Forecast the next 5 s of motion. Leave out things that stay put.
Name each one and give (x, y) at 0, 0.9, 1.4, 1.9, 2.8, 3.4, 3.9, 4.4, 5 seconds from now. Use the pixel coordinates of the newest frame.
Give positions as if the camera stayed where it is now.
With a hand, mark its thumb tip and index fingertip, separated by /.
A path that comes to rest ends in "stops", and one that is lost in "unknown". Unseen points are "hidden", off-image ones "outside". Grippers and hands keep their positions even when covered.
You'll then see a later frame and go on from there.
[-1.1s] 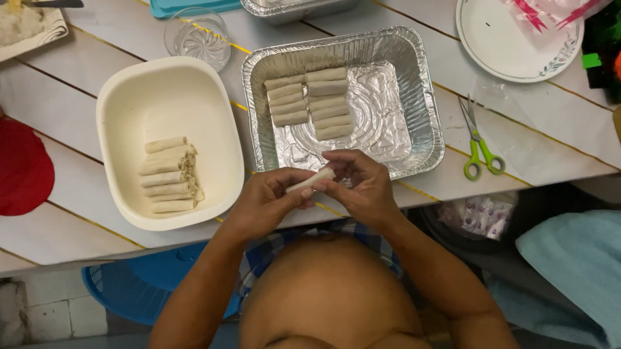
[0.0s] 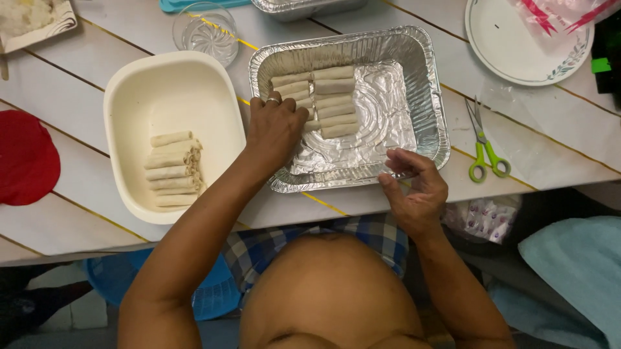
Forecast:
pale uncooked spring roll: (307, 126) (306, 127) (308, 129) hidden hidden hidden hidden (356, 118) (382, 162)
left hand: (298, 123)/(300, 122) (293, 128)/(297, 119) (298, 127)/(300, 123) (303, 138)/(303, 133) (344, 120)/(344, 113) (345, 120)/(344, 114) (341, 120)/(340, 115) (356, 125)/(355, 114) (384, 165)/(383, 160)
right hand: (380, 175)/(397, 151) (381, 175)/(400, 151) (381, 175)/(399, 154) (385, 175)/(399, 155) (411, 179)/(427, 163) (412, 179)/(427, 163) (412, 180)/(426, 163) (411, 177)/(427, 161) (394, 183)/(412, 151)

